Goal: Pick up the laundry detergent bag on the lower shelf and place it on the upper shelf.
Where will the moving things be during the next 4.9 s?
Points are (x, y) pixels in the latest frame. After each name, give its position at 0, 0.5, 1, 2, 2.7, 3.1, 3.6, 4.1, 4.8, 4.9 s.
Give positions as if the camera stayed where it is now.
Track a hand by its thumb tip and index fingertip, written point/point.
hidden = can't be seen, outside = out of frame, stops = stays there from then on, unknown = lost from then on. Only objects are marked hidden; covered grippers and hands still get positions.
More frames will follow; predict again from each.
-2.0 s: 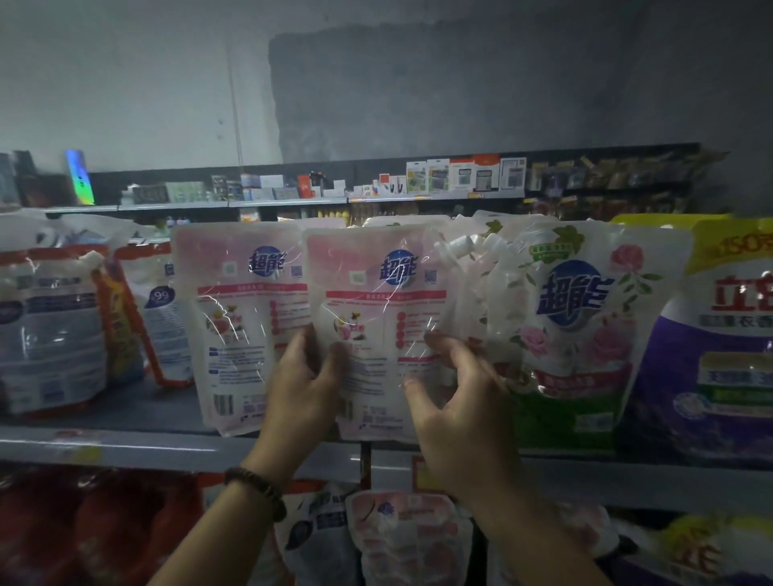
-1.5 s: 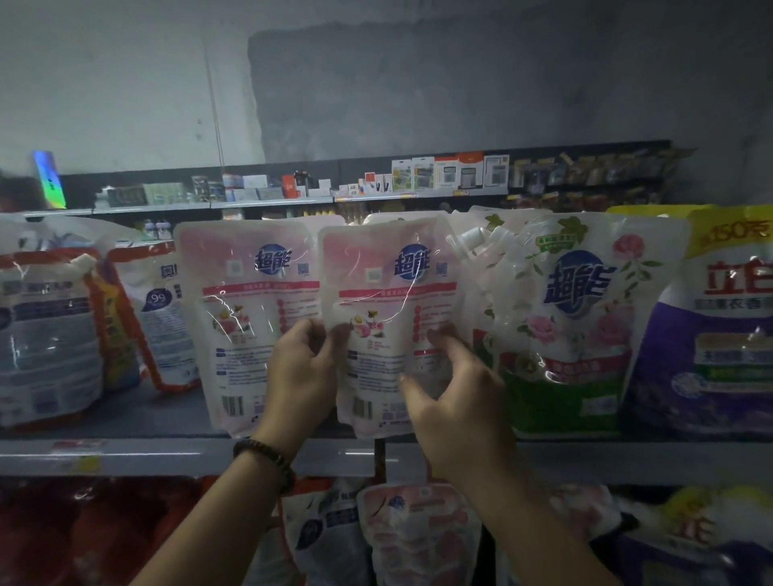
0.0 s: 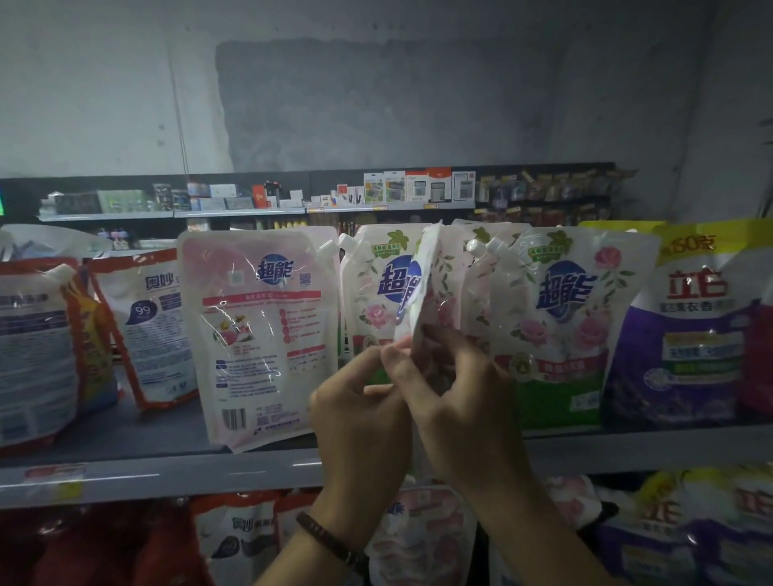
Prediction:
large rose-print detergent pouch: (418, 332) (437, 335) (427, 343) (415, 323) (418, 332) (427, 332) stops
left hand: (414, 364)/(420, 350) (437, 389)/(440, 358) (370, 343)/(390, 332) (349, 336)/(358, 340) (347, 354)/(355, 354) (366, 350)/(372, 350) (370, 353)/(371, 348) (334, 363)/(335, 357) (206, 350)/(172, 337) (211, 354)/(182, 335)
right hand: (397, 348)/(406, 346) (445, 332)/(440, 359) (451, 326)/(442, 341) (455, 299)/(478, 335) (500, 327)/(493, 324) (501, 322)/(502, 309) (483, 304)/(517, 290) (405, 347)/(417, 339) (253, 359)/(288, 318) (237, 359)/(278, 318)

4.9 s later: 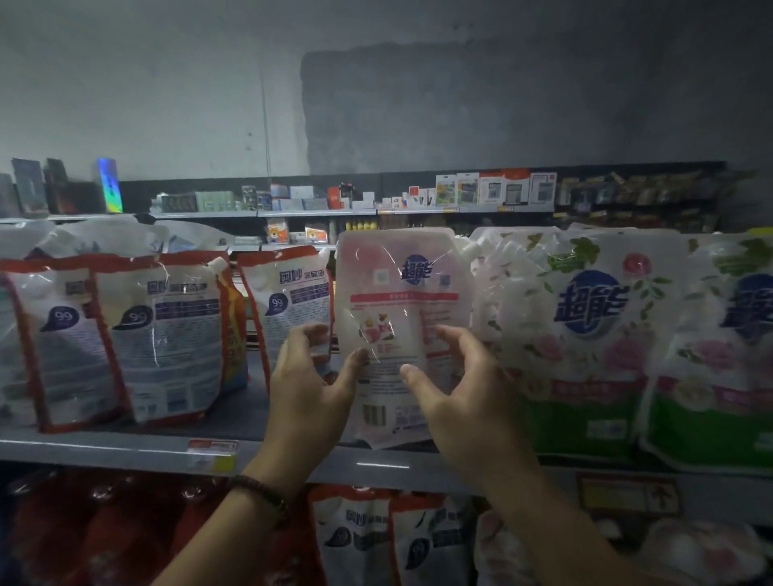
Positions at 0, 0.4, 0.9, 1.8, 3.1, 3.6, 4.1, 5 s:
large rose-print detergent pouch: (402, 336) (400, 335) (407, 334) (422, 340) (422, 353) (414, 337) (410, 327) (405, 336)
left hand: (365, 351)/(334, 329) (368, 350)/(367, 341) (368, 341)/(377, 343) (405, 380)/(414, 366) (377, 366)/(396, 346) (354, 349)/(361, 351) (345, 344)/(345, 343) (377, 407)/(363, 363)
right hand: (403, 359)/(433, 320) (383, 368)/(416, 328) (380, 365)/(418, 322) (370, 351)/(400, 352) (438, 309)/(432, 293) (444, 293)/(435, 289) (463, 298)/(453, 296) (441, 394)/(473, 351)

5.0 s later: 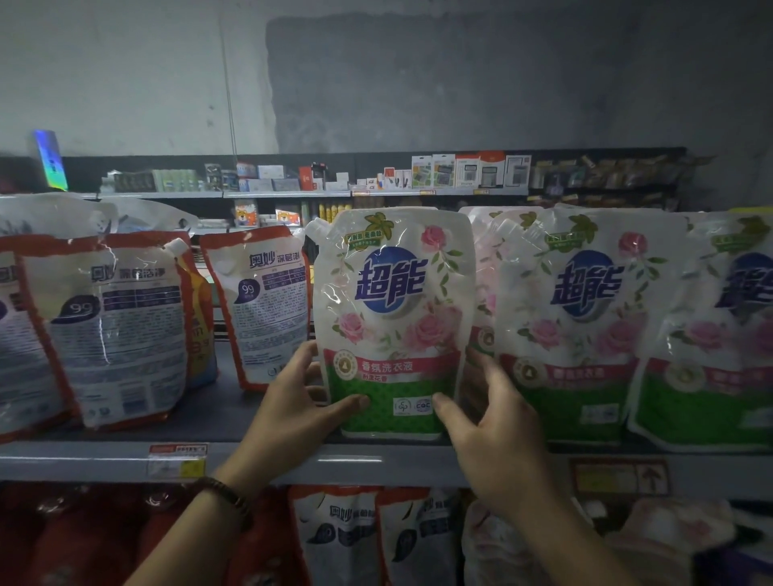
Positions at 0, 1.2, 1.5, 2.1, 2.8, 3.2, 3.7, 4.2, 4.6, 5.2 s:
large rose-print detergent pouch: (391, 324) (465, 345) stops
small pink and white detergent pouch: (664, 541) (664, 541) (664, 541) (664, 541) (664, 541) (664, 541) outside outside outside outside
left hand: (363, 401)/(347, 354) (341, 384)/(307, 357) (381, 434)/(365, 411) (554, 555)/(546, 539) outside outside (650, 568)/(655, 549) (640, 555)/(614, 514) (649, 554)/(638, 539) (646, 567)/(654, 566)
right hand: (434, 386)/(466, 338) (476, 408)/(484, 386) (481, 452)/(489, 432) (609, 575)/(617, 571) outside outside outside outside/(719, 578) outside/(705, 544) outside/(690, 537)

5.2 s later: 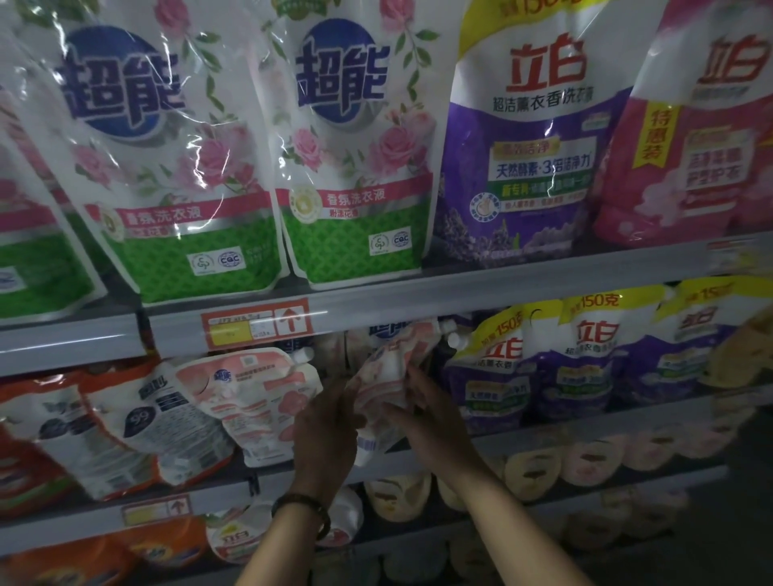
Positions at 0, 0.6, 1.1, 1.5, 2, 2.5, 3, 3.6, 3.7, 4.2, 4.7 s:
small pink and white detergent pouch: (389, 389) (384, 390) (388, 399) (402, 403) (404, 407) (407, 406) (402, 392) (392, 381) (392, 382) (401, 389) (403, 387)
left hand: (356, 394)/(364, 391) (368, 437)/(387, 438) (387, 433)/(405, 435) (406, 427)/(411, 402) (355, 365)/(366, 385) (359, 380)/(363, 384) (344, 378)/(348, 380) (335, 384)/(337, 391) (337, 388)/(340, 393) (352, 398)/(361, 395) (352, 395)/(361, 395)
right hand: (378, 401)/(384, 362) (353, 439)/(363, 391) (371, 410)/(365, 389) (412, 386)/(391, 385) (412, 394)/(409, 384) (424, 390)/(415, 390) (433, 360)/(432, 388) (427, 351)/(434, 380) (428, 354)/(433, 380) (435, 357)/(436, 377) (434, 358)/(440, 373)

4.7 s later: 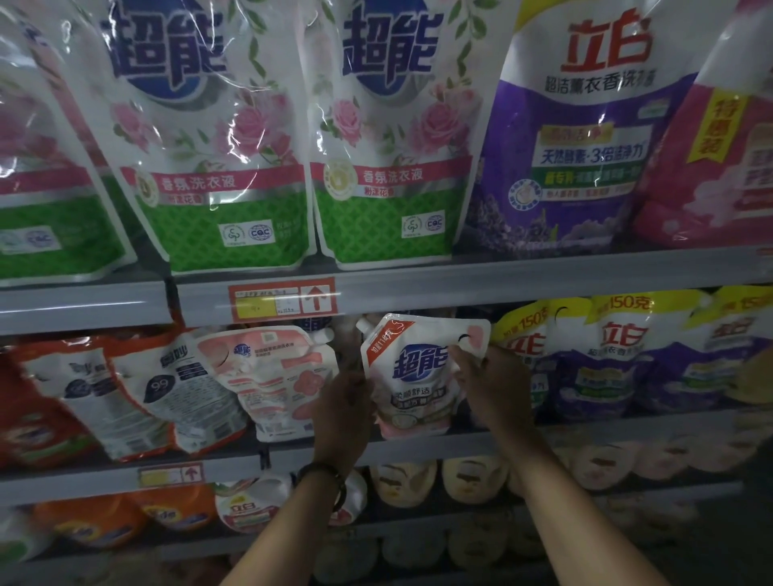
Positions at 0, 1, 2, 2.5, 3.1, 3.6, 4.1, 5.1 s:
small pink and white detergent pouch: (272, 381) (272, 381) (266, 378) (259, 383) (258, 383) (267, 378) (282, 379) (290, 400)
small pink and white detergent pouch: (418, 376) (382, 368) stops
left hand: (368, 379)/(377, 380) (302, 413)/(306, 411) (239, 390)/(227, 375) (235, 384)/(234, 378) (237, 383)/(238, 359) (247, 397)/(260, 381) (280, 408)/(286, 406) (279, 415)/(287, 405)
right hand: (453, 349)/(458, 364) (384, 386)/(389, 401) (288, 405)/(296, 376) (253, 390)/(276, 362) (240, 396)/(269, 356) (237, 407)/(263, 366) (242, 390)/(307, 347) (314, 375)/(318, 359)

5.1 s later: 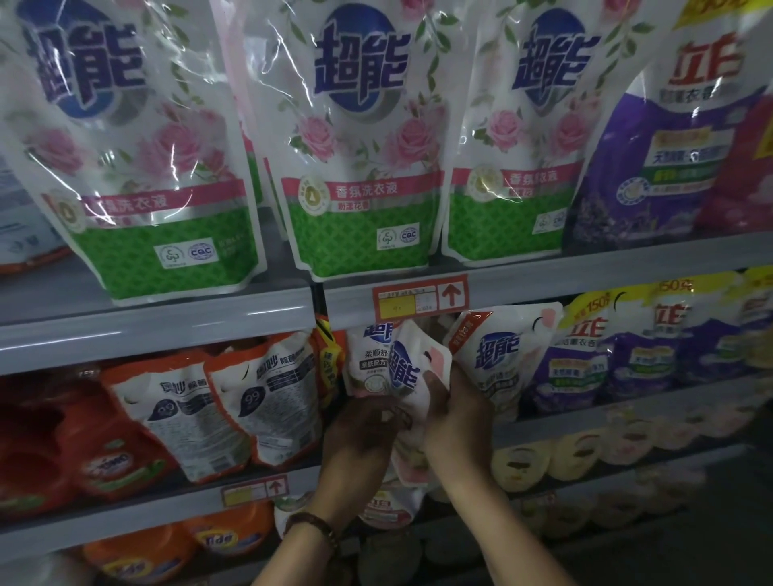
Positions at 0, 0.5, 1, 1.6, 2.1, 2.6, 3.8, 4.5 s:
small pink and white detergent pouch: (417, 396) (414, 402) (410, 413) (393, 384) (393, 378) (401, 383) (406, 376) (406, 376)
orange and white OMO detergent pouch: (268, 399) (268, 399) (268, 399) (268, 399) (268, 399) (268, 399) (268, 399) (246, 401)
left hand: (395, 414)/(406, 402) (369, 399)/(369, 386) (363, 395)/(375, 392) (338, 377)/(341, 385) (341, 376)/(344, 375) (356, 384)/(354, 385) (294, 427)/(294, 418) (255, 428)/(240, 401)
right hand: (433, 371)/(427, 356) (435, 363)/(429, 347) (437, 363)/(430, 346) (438, 328)/(440, 322) (440, 328)/(434, 322) (448, 343)/(444, 340) (383, 394)/(392, 389) (278, 433)/(285, 416)

